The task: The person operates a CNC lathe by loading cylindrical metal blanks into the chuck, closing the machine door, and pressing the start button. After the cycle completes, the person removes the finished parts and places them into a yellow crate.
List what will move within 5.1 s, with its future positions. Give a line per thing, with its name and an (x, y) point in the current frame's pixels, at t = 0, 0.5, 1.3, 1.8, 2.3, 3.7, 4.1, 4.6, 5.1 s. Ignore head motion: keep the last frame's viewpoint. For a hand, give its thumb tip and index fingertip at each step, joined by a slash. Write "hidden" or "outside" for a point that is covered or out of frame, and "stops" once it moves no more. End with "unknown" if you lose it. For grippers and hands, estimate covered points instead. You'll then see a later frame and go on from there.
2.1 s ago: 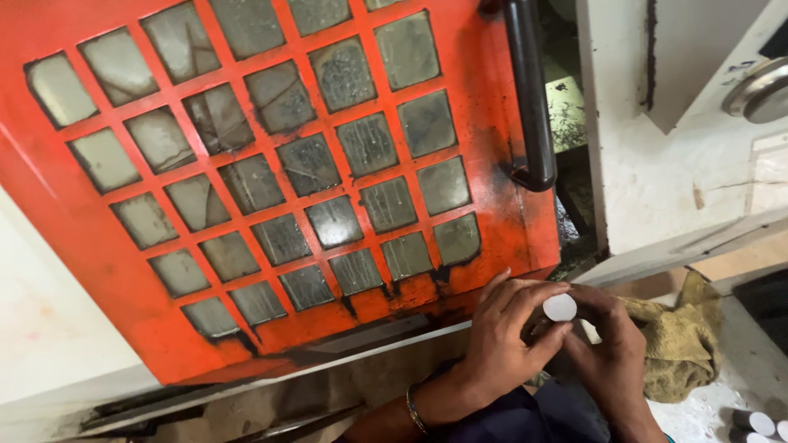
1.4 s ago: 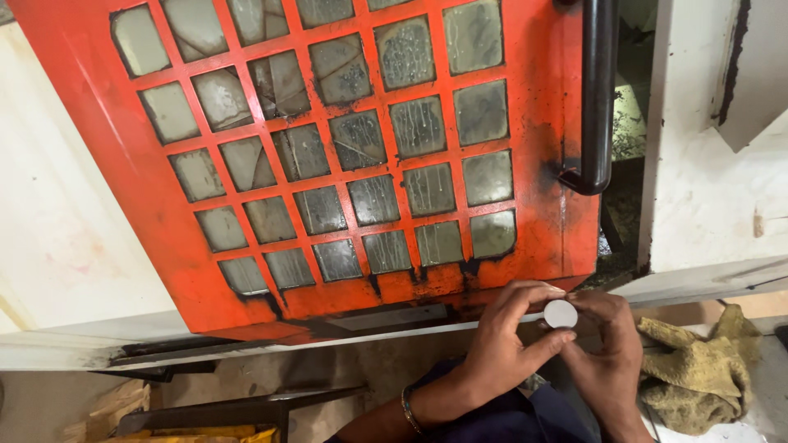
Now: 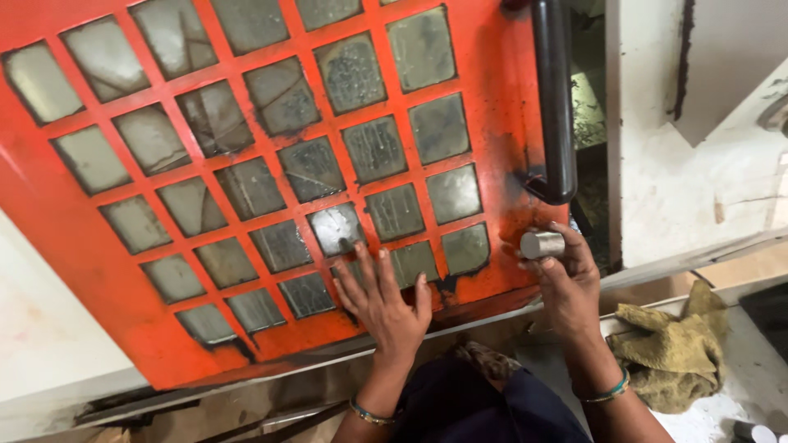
small steel cylinder: (542, 245) (570, 242) (572, 238) (561, 240) (492, 244) (478, 255) stops
left hand: (420, 274)/(380, 248) (415, 275)/(381, 248) (456, 249)/(416, 205) (453, 248)/(419, 211) (451, 249)/(419, 209) (451, 246)/(412, 206) stops
right hand: (545, 258)/(551, 226) (593, 252)/(552, 233) (598, 249)/(557, 233) (574, 248)/(558, 233) (480, 257)/(496, 229) (474, 262)/(472, 232) (474, 260)/(472, 231) (469, 258)/(469, 231) (467, 262)/(469, 233)

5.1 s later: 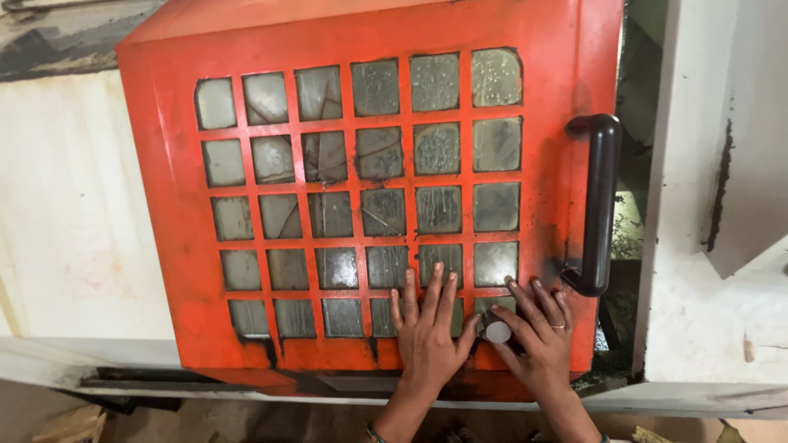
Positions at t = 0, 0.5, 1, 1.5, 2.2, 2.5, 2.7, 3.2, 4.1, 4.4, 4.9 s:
left hand: (476, 315)/(451, 274) (472, 312)/(451, 272) (472, 310)/(451, 272) (470, 311)/(451, 273) (465, 310)/(452, 272) (464, 311)/(451, 272) (464, 311)/(451, 272) (463, 310)/(449, 273) (461, 311)/(449, 274) stops

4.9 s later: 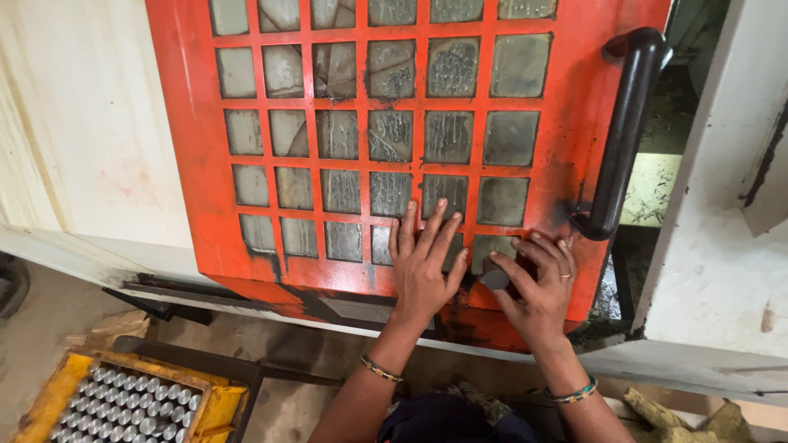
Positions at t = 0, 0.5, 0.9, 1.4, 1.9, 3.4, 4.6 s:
red sliding lathe door with window grid: (390, 135) (390, 135) (393, 137) (357, 140) (187, 132) (99, 151) (99, 149)
small steel cylinder: (495, 278) (520, 293) (526, 295) (530, 294) (432, 259) (437, 100) hidden
left hand: (461, 249)/(456, 213) (578, 211)/(581, 175) (615, 199)/(626, 195) (571, 201)/(580, 203) (349, 189)/(362, 181) (252, 228)/(241, 210) (257, 224)/(245, 207)
right hand: (492, 281)/(497, 257) (505, 285)/(519, 265) (512, 287)/(528, 269) (516, 299)/(535, 280) (427, 268)/(434, 249) (445, 82)/(431, 84) (438, 94)/(437, 83)

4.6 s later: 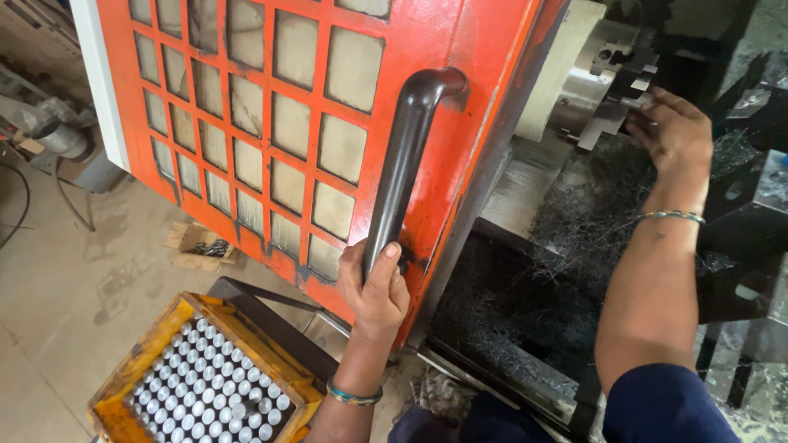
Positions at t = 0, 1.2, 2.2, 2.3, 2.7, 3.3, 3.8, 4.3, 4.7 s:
red sliding lathe door with window grid: (246, 107) (240, 110) (239, 111) (239, 110) (243, 108) (254, 28) (355, 52) (585, 112) outside
left hand: (397, 259)/(394, 244) (384, 271)/(378, 256) (383, 274)/(377, 259) (385, 273)/(379, 257) (387, 267)/(380, 251) (385, 248)/(363, 208) (453, 286)/(439, 234) outside/(705, 372) outside
right hand: (650, 108)/(653, 90) (640, 106)/(636, 105) (637, 107)/(635, 108) (637, 107)/(635, 108) (630, 109)/(635, 102) (627, 182)/(640, 161) outside unknown

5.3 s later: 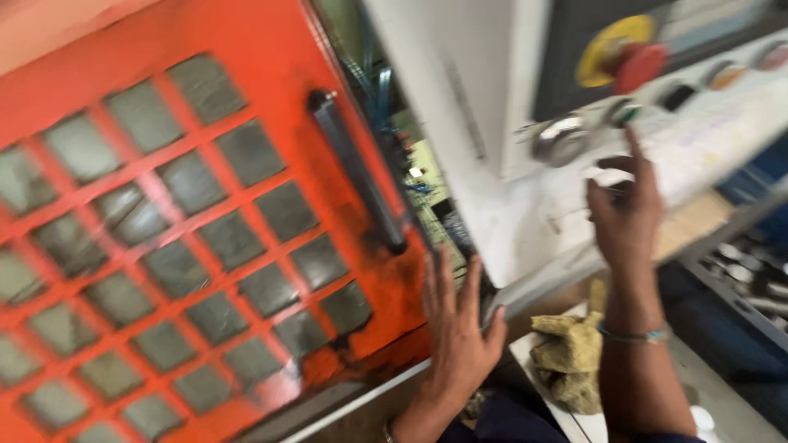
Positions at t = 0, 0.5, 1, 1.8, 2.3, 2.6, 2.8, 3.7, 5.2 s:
small steel cylinder: (619, 192) (543, 255) (459, 282) (258, 437) outside outside outside outside hidden
left hand: (501, 308)/(471, 256) (511, 307)/(489, 261) (447, 309)/(428, 274) outside/(229, 441) outside outside outside outside outside
right hand: (592, 188)/(626, 133) (558, 252)/(548, 235) (459, 292)/(449, 260) outside/(252, 416) outside outside outside outside outside

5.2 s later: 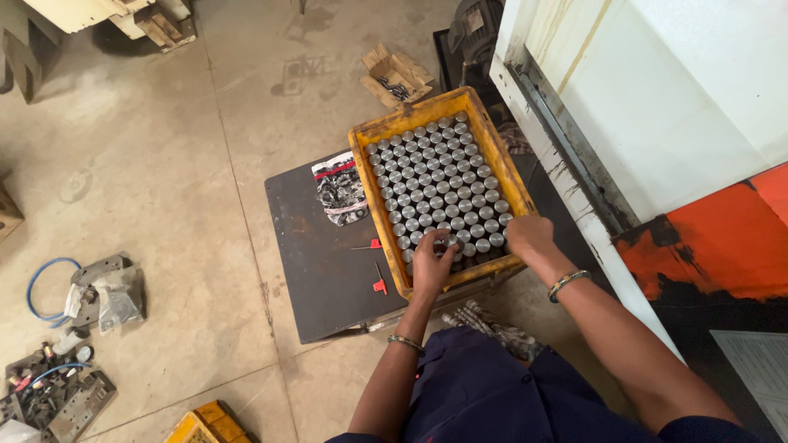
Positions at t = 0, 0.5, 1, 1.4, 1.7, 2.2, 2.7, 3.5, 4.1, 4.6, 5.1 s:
small steel cylinder: hidden (516, 213) (503, 210) (502, 209) (502, 211) (497, 196) (474, 127) (462, 115) stops
small steel cylinder: (446, 241) (447, 242) (445, 242) (446, 242) (441, 241) (445, 202) (433, 134) (437, 127) hidden hidden hidden
left hand: (456, 247)/(446, 233) (455, 246)/(447, 230) (454, 247)/(445, 230) (454, 247)/(446, 230) (450, 244)/(441, 227) (450, 204)/(441, 189) (442, 138)/(432, 125) (444, 132)/(439, 123) (444, 142)/(443, 125) (445, 139)/(438, 124) (446, 129)/(431, 119)
right hand: (514, 233)/(514, 234) (519, 221)/(514, 207) (511, 217)/(505, 202) (507, 219)/(503, 204) (503, 219)/(502, 204) (493, 204)/(494, 185) (465, 132)/(466, 111) (466, 113)/(462, 101) (466, 127)/(464, 124) (466, 136)/(469, 131) (470, 135)/(468, 128)

